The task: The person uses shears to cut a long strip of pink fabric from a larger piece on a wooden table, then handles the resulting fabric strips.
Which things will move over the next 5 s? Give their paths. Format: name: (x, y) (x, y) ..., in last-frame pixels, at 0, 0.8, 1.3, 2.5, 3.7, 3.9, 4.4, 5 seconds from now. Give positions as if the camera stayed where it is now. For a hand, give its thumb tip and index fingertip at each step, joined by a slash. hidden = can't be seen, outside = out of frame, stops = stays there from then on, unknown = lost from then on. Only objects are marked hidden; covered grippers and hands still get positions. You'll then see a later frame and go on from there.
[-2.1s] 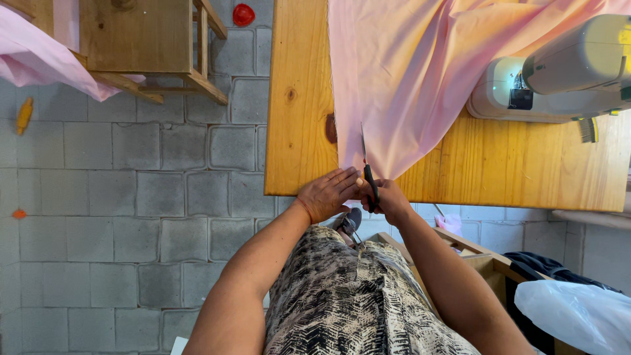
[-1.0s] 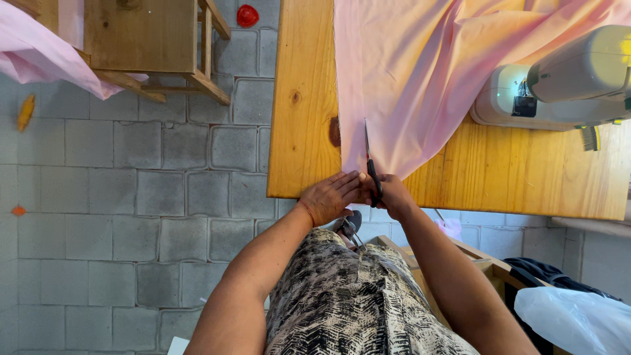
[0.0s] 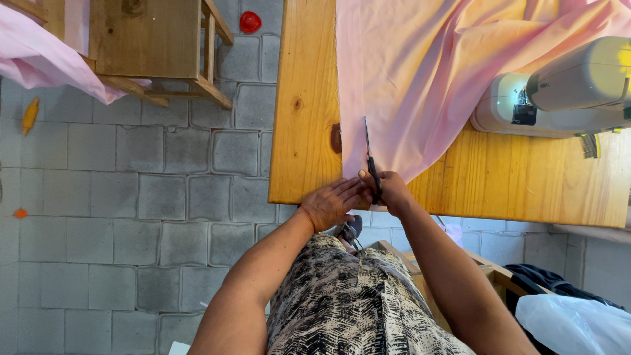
black and red handled scissors: (371, 160) (370, 149) (369, 144) (369, 136) (368, 131) (367, 126) stops
large pink fabric piece: (434, 62) (434, 60) (435, 59) (442, 46) (440, 41) stops
long pink fabric strip: (351, 96) (351, 94) (351, 92) (350, 78) (350, 66) stops
left hand: (359, 222)/(361, 197) (354, 220)/(362, 195) (355, 220)/(363, 195) (355, 219)/(360, 195) (359, 125)/(352, 84) (361, 128)/(349, 84) (360, 128)/(351, 83) (359, 132)/(357, 88)
right hand: (357, 170)/(366, 185) (356, 158)/(365, 176) (356, 153)/(364, 169) (355, 147)/(364, 162) (355, 141)/(362, 158) (353, 139)/(362, 155) (352, 135)/(361, 152) (351, 133)/(359, 151)

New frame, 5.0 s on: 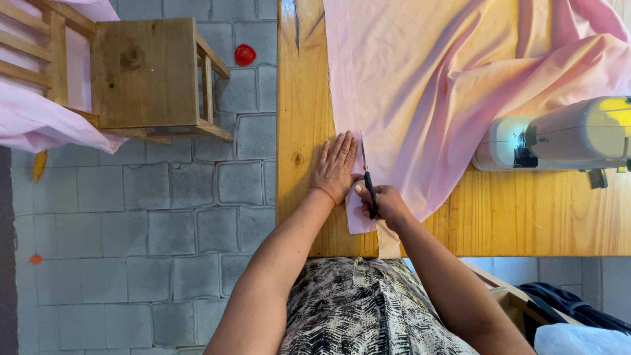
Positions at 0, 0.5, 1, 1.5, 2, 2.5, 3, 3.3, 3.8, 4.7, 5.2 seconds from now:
black and red handled scissors: (367, 174) (367, 168) (367, 162) (366, 158) (366, 152) (366, 145) (366, 138) (366, 136) (364, 130) (362, 117) (362, 114)
large pink fabric piece: (435, 91) (435, 90) (435, 90) (433, 90) (435, 88) (436, 88) (437, 86) (437, 84) (437, 84) (437, 81) (439, 76)
long pink fabric strip: (348, 117) (347, 117) (346, 116) (346, 117) (347, 115) (346, 114) (346, 113) (347, 112) (346, 111) (346, 107) (345, 104)
left hand: (361, 179)/(355, 140) (359, 177)/(356, 140) (360, 178)/(356, 141) (360, 177)/(356, 142) (360, 179)/(357, 141) (361, 178)/(356, 142) (361, 178)/(357, 142) (360, 178)/(357, 143) (362, 178)/(357, 144) (362, 176)/(357, 141) (352, 167)/(354, 139)
right hand: (353, 186)/(362, 201) (354, 179)/(363, 194) (353, 173)/(362, 190) (352, 170)/(361, 185) (353, 163)/(363, 180) (352, 156)/(361, 173) (352, 148)/(362, 164) (354, 149)/(362, 164) (354, 146)/(361, 157) (350, 128)/(359, 146) (350, 124)/(361, 143)

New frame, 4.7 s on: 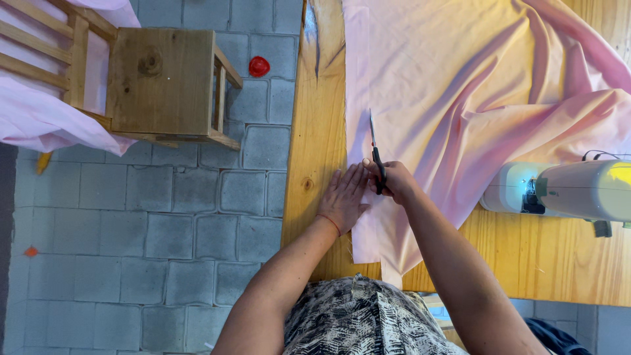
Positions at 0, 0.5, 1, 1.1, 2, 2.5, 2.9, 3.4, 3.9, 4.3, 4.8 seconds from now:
black and red handled scissors: (375, 150) (375, 147) (374, 145) (374, 143) (374, 139) (373, 133) (372, 131) (372, 126) (372, 119) (372, 114) (372, 123)
large pink fabric piece: (452, 122) (453, 119) (454, 114) stops
left hand: (369, 207)/(368, 172) (360, 198)/(365, 170) (360, 121)/(359, 87) (362, 122)/(357, 88) stops
right hand: (362, 160)/(369, 177) (362, 156)/(371, 175) (362, 154)/(370, 172) (361, 152)/(370, 170) (360, 150)/(369, 168) (359, 141)/(368, 160) (358, 138)/(365, 158) (358, 134)/(367, 154) (358, 126)/(366, 146) (357, 122)/(365, 143) (357, 129)/(365, 150)

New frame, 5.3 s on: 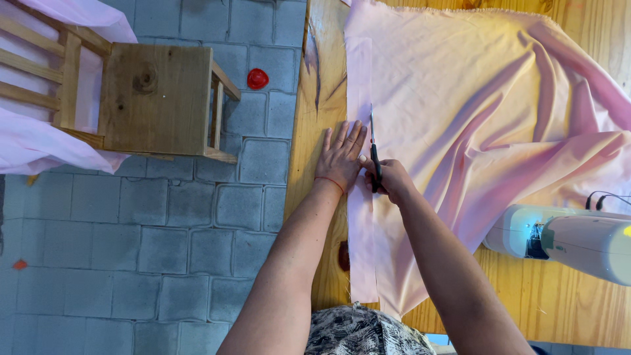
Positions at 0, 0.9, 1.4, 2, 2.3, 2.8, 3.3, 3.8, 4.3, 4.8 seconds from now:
black and red handled scissors: (374, 148) (372, 145) (373, 138) (373, 129) (372, 127) (373, 122) (373, 120) (385, 162) (421, 180) (416, 266)
large pink fabric piece: (456, 152) (456, 152) (456, 152) (456, 151) (456, 150) (456, 151) (456, 151) (456, 151) (464, 159) (462, 203)
long pink fabric strip: (360, 171) (358, 170) (358, 171) (359, 170) (359, 170) (359, 170) (359, 169) (361, 170) (362, 193) (359, 272)
left hand: (363, 160)/(365, 128) (364, 157)/(364, 128) (363, 161)/(364, 129) (366, 160)/(364, 129) (366, 160)/(364, 130) (366, 158)/(364, 131) (366, 158)/(364, 130) (364, 160)/(364, 128) (364, 171)/(363, 139) (361, 250)/(364, 217)
right hand: (358, 156)/(366, 176) (356, 153)/(366, 172) (357, 146)/(366, 165) (357, 137)/(366, 156) (356, 139)/(365, 154) (360, 135)/(367, 148) (360, 130)/(368, 145) (380, 178)/(386, 190) (415, 204)/(437, 184) (410, 286)/(434, 268)

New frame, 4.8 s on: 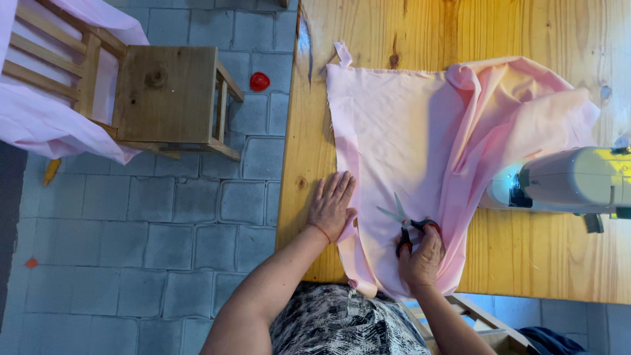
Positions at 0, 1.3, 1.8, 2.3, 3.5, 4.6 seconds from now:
black and red handled scissors: (407, 225) (420, 140) stops
large pink fabric piece: (446, 158) (446, 148) (441, 143) (440, 144) (437, 144) (433, 152)
long pink fabric strip: (348, 212) (339, 162) (339, 162) (339, 162) (339, 162) (335, 172)
left hand: (355, 212)/(355, 178) (323, 92)/(325, 78) (326, 92)/(322, 85) (315, 89)/(316, 89) (328, 85)/(326, 84) (324, 88)/(327, 85)
right hand: (402, 245)/(424, 223) (420, 147)/(429, 137) (354, 113)/(350, 87) (352, 114)/(348, 87) (354, 114)/(347, 89) (326, 168)/(337, 159)

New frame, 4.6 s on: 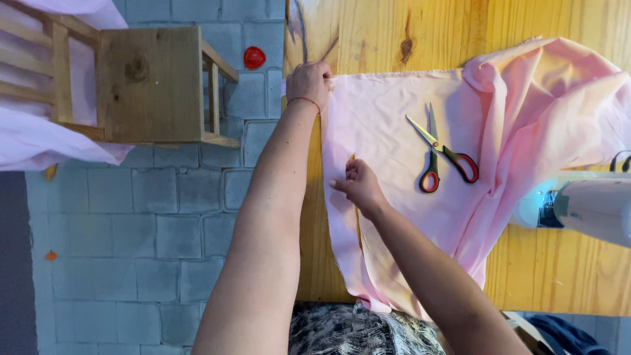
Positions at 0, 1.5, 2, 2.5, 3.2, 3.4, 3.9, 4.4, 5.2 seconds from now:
large pink fabric piece: (454, 158) (446, 178) stops
long pink fabric strip: (340, 197) (357, 226) (353, 223) (353, 223) (355, 223) (353, 222) (353, 220) (352, 221) (355, 225)
right hand: (330, 183)/(343, 172) outside (374, 353)/(378, 351) (375, 351)/outside outside (380, 354)/outside (380, 350)/outside (381, 352)/outside outside

